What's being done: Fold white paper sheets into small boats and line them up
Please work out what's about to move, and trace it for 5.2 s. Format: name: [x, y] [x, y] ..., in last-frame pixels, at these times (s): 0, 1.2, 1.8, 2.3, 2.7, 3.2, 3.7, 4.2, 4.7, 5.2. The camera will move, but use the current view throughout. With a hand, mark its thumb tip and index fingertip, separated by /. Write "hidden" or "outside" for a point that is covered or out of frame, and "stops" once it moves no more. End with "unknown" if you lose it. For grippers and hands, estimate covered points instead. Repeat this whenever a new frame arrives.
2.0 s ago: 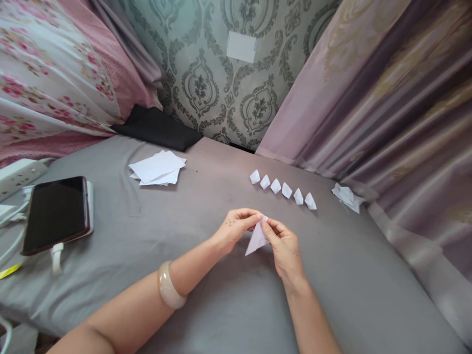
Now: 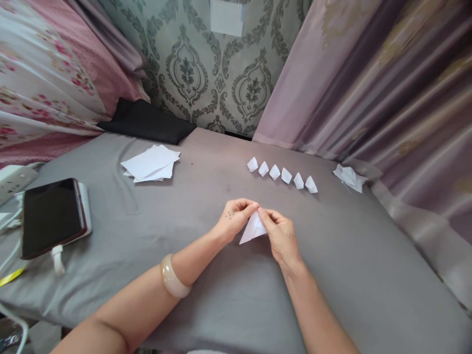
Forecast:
white folded paper boat: [254, 227] [265, 220] [260, 221] [251, 207] [252, 208] [252, 210] [258, 221] [261, 224] [256, 219] [252, 218]
left hand: [262, 205]/[260, 211] [265, 213]/[263, 216] [263, 222]/[263, 221] [247, 210]/[254, 205] [247, 212]/[253, 198] [248, 211]/[258, 201] [262, 216]/[261, 200] [259, 217]/[265, 211] [262, 214]/[260, 217] [260, 212]/[257, 215]
right hand: [259, 209]/[255, 211] [271, 208]/[268, 208] [265, 210]/[262, 212] [254, 216]/[259, 210] [262, 217]/[257, 214] [262, 218]/[260, 213] [267, 210]/[263, 211] [269, 212]/[265, 215] [266, 209]/[260, 213] [258, 215]/[252, 220]

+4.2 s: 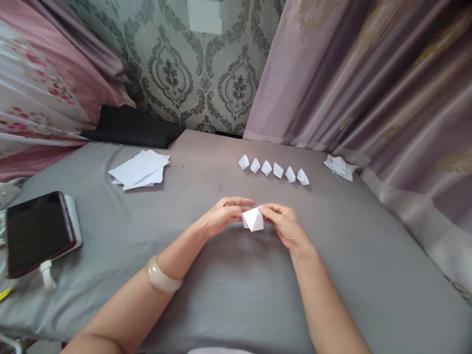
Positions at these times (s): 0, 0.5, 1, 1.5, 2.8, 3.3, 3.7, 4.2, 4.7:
white folded paper boat: [254, 219] [248, 215] stops
left hand: [251, 212]/[257, 206] [254, 210]/[253, 213] [252, 208]/[250, 211] [253, 209]/[251, 213] [241, 209]/[238, 213] [238, 217]/[242, 214] [239, 210]/[239, 214] [237, 208]/[236, 212] [237, 208]/[244, 206]
right hand: [260, 207]/[258, 211] [257, 204]/[252, 209] [250, 211]/[245, 216] [244, 218]/[242, 220] [254, 210]/[252, 212] [257, 220]/[247, 214] [256, 214]/[250, 218] [256, 212]/[254, 217] [255, 212]/[257, 216]

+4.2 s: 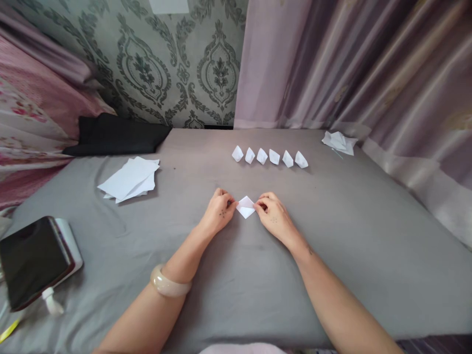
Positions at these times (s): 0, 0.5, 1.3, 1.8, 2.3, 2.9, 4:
left hand: [236, 203]/[236, 207] [236, 203]/[243, 200] [243, 220]/[244, 219] [236, 213]/[237, 218] [238, 205]/[239, 205] [247, 201]/[243, 196] [244, 204]/[247, 203]
right hand: [256, 204]/[254, 210] [255, 204]/[258, 209] [253, 215]/[241, 205] [250, 207]/[251, 216] [252, 204]/[248, 197] [254, 200]/[257, 200] [260, 203]/[250, 202]

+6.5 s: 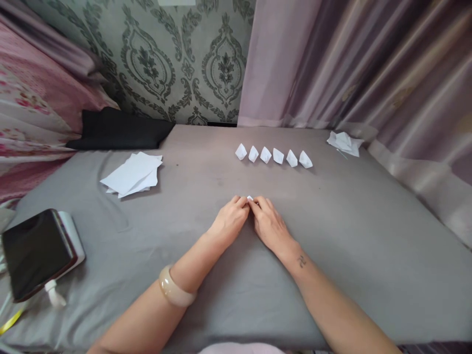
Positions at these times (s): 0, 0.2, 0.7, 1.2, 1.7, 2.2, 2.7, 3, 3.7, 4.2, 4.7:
white folded paper boat: [249, 200] [248, 203] [249, 202] [254, 201] [263, 207] [264, 205] [255, 196] [258, 194] [254, 194] [267, 201] [263, 211]
left hand: [243, 213]/[249, 214] [243, 212]/[244, 218] [245, 205]/[245, 202] [254, 202]/[250, 201] [266, 209]/[262, 217] [267, 209]/[263, 216] [253, 197]/[247, 197] [256, 199]/[250, 199] [253, 198]/[248, 198] [258, 200]/[261, 200] [260, 208]/[260, 214]
right hand: [257, 210]/[244, 201] [257, 211]/[249, 206] [255, 204]/[251, 198] [260, 200]/[258, 202] [265, 199]/[261, 203] [265, 200]/[262, 199] [267, 195]/[264, 195] [264, 199]/[262, 197] [264, 202]/[257, 196] [268, 202]/[261, 204] [267, 214]/[260, 217]

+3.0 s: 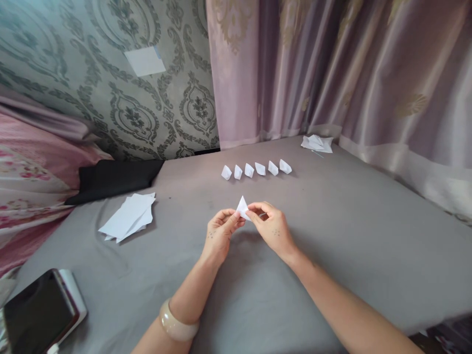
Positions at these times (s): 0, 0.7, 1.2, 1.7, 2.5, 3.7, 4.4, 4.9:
white folded paper boat: [243, 208] [239, 209] [251, 213] [248, 223] [247, 228] [239, 223] [242, 222] [238, 223]
left hand: [241, 213]/[237, 214] [238, 213]/[236, 214] [241, 214]/[246, 213] [245, 221]/[247, 226] [245, 230]/[246, 234] [239, 215]/[237, 222] [242, 212]/[240, 221] [238, 210]/[235, 222]
right hand: [248, 211]/[247, 210] [248, 215]/[241, 210] [251, 213]/[247, 217] [251, 225]/[247, 229] [251, 228]/[251, 235] [240, 218]/[237, 226] [236, 222]/[241, 236] [235, 225]/[237, 241]

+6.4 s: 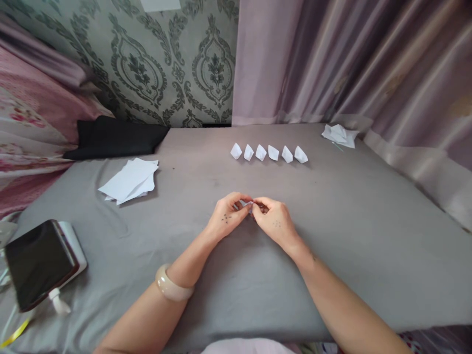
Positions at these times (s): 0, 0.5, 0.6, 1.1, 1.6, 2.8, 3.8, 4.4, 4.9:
left hand: [252, 205]/[253, 202] [251, 205]/[251, 204] [251, 205]/[251, 205] [243, 207]/[248, 203] [244, 205]/[248, 203] [238, 210]/[246, 207] [242, 200]/[233, 200] [244, 204]/[236, 203] [251, 200]/[246, 202]
right hand: [253, 205]/[248, 203] [253, 204]/[248, 206] [253, 204]/[248, 208] [254, 206]/[248, 208] [252, 205]/[245, 200] [255, 202]/[251, 202] [262, 193]/[262, 195] [248, 205]/[246, 207] [251, 202]/[251, 203]

